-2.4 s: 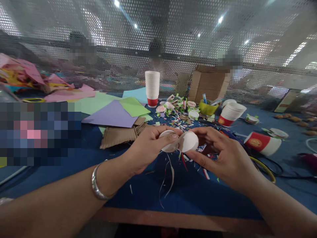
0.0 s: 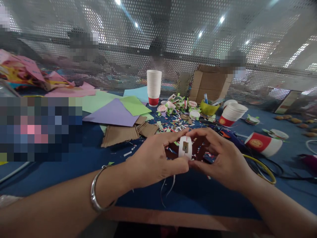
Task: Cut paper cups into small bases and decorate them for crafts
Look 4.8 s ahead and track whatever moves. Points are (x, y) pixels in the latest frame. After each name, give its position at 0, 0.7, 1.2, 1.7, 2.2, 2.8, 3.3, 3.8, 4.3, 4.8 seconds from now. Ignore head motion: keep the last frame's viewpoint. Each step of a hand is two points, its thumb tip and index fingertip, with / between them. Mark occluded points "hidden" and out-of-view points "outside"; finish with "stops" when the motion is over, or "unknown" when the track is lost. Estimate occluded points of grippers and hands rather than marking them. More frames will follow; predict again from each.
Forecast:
white paper cup base: (182, 147) (179, 145) (183, 146) (186, 144) (186, 143) (186, 143) (182, 141) (183, 141) stops
white paper cup base: (189, 147) (186, 145) (189, 146) (190, 144) (189, 144) (189, 144) (189, 142) (189, 141) (192, 142) (192, 143)
left hand: (189, 159)/(191, 131) (186, 157)/(185, 128) (192, 153)/(192, 147) (190, 155)/(186, 153) (186, 151)/(182, 150) (186, 151)/(185, 145) (195, 150)/(189, 135) (195, 152)/(188, 134) (194, 153)/(189, 132) (194, 154)/(187, 137)
right hand: (184, 159)/(187, 139) (185, 156)/(186, 137) (187, 155)/(187, 137) (189, 156)/(187, 136) (186, 154)/(187, 135) (185, 153)/(188, 136) (188, 154)/(188, 133) (191, 153)/(188, 133) (188, 153)/(189, 133) (186, 157)/(186, 138)

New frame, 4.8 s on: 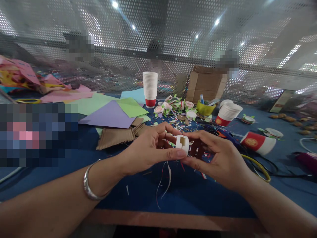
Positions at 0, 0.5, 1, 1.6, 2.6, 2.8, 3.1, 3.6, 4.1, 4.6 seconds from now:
white paper cup base: (186, 144) (184, 142) (184, 143) (183, 144) (184, 144) (183, 145) (184, 147) (182, 146) (176, 151) (182, 150)
left hand: (187, 155)/(182, 138) (185, 150)/(180, 138) (186, 150)/(183, 134) (182, 153)/(180, 147) (182, 149)/(177, 149) (180, 149)/(176, 149) (180, 149)/(177, 144) (180, 154)/(178, 142) (182, 154)/(181, 145) (184, 155)/(177, 145)
right hand: (181, 158)/(181, 139) (182, 153)/(181, 135) (184, 154)/(183, 135) (184, 153)/(181, 137) (182, 154)/(181, 136) (180, 155)/(182, 137) (180, 156)/(182, 139) (181, 155)/(182, 137) (183, 152)/(184, 149) (184, 150)/(185, 146)

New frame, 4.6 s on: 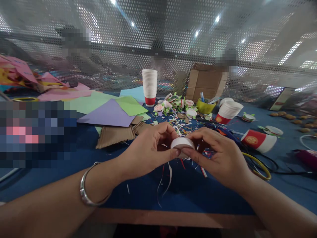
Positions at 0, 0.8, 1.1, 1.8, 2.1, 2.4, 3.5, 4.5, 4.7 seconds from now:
white paper cup base: (182, 142) (180, 142) (179, 139) (179, 135) (176, 142) (174, 144) (180, 143) (176, 141) (177, 143)
white paper cup base: (182, 148) (180, 148) (178, 145) (181, 141) (178, 148) (176, 150) (182, 147) (176, 147) (177, 148)
left hand: (185, 153)/(177, 143) (181, 153)/(179, 145) (182, 145)/(179, 140) (176, 142)/(176, 140) (180, 148)/(177, 152) (182, 150)/(181, 155) (186, 151)/(180, 159) (180, 149)/(173, 144) (186, 151)/(176, 146)
right hand: (184, 148)/(185, 144) (183, 153)/(186, 148) (184, 150)/(185, 143) (187, 143)/(189, 131) (189, 146)/(185, 142) (188, 149)/(180, 145) (191, 144)/(191, 144) (186, 150)/(186, 144) (187, 150)/(187, 145)

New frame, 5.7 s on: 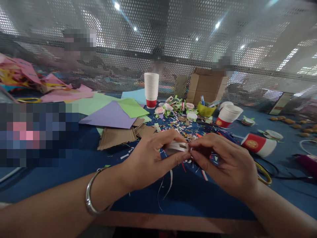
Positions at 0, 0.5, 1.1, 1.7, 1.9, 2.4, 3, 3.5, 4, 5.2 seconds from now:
white paper cup base: (177, 145) (173, 149) (177, 146) (177, 151) (178, 151) (179, 150) (181, 147) (185, 147) (188, 142) (179, 152)
white paper cup base: (177, 150) (173, 155) (179, 156) (178, 164) (179, 166) (181, 162) (183, 153) (187, 158) (189, 151) (184, 150)
left hand: (189, 154)/(187, 148) (185, 157)/(181, 157) (189, 151)/(182, 151) (191, 153)/(183, 163) (190, 155)/(182, 166) (189, 154)/(183, 161) (189, 154)/(185, 155) (191, 154)/(189, 152) (188, 149)/(188, 149) (179, 131)/(186, 147)
right hand: (195, 151)/(191, 149) (189, 155)/(186, 152) (193, 151)/(187, 148) (193, 156)/(185, 154) (194, 157)/(185, 155) (194, 154)/(187, 150) (193, 153)/(191, 148) (191, 149)/(191, 145) (194, 150)/(194, 143) (186, 149)/(183, 143)

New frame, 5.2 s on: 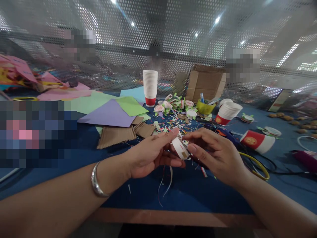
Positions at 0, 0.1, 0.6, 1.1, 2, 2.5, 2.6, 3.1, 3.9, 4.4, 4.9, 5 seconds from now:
white paper cup base: (179, 149) (179, 149) (177, 152) (178, 152) (169, 143) (164, 141) (163, 137) (164, 138) (161, 135) (162, 135) (165, 138) (166, 138)
white paper cup base: (183, 147) (183, 147) (181, 150) (182, 151) (182, 137) (181, 155) (178, 161) (183, 161) stops
dark red-handled scissors: hidden hidden hidden hidden hidden (195, 157) (195, 157) (195, 157) (193, 151) (202, 144) stops
left hand: (178, 128)/(186, 144) (178, 128)/(185, 144) (184, 131)/(185, 151) (185, 132)/(186, 148) (172, 145)/(179, 135) (169, 130)/(170, 129) (169, 131)/(168, 128) (173, 130)/(171, 133) (173, 132)/(169, 129) (174, 134)/(169, 133) (175, 139)/(171, 140) (176, 139)/(170, 140)
right hand: (186, 146)/(183, 141) (185, 147)/(182, 140) (180, 156)/(178, 142) (181, 159)/(177, 140) (188, 142)/(184, 135) (185, 146)/(184, 151) (182, 152)/(183, 157) (193, 140)/(189, 143) (195, 154)/(197, 159) (200, 136)/(203, 145) (195, 138)/(198, 143) (194, 139)/(197, 142)

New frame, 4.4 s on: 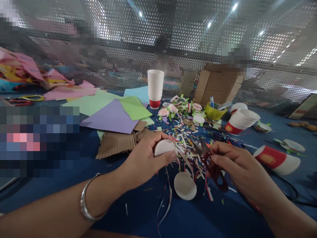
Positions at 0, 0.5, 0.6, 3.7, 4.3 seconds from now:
white paper cup base: (165, 150) (168, 154) (169, 154) (173, 176) (173, 176)
dark red-handled scissors: (211, 163) (209, 167) (210, 168) (206, 176) (206, 176)
small brown cardboard piece: (146, 136) (146, 136) (146, 136) (154, 141) (152, 129)
left hand: (179, 152)/(174, 147) (180, 157)/(175, 156) (181, 158)/(175, 156) (154, 139)/(158, 139) (150, 129)/(154, 127)
right hand: (209, 155)/(211, 165) (203, 160)/(207, 165) (202, 160)/(206, 163) unknown

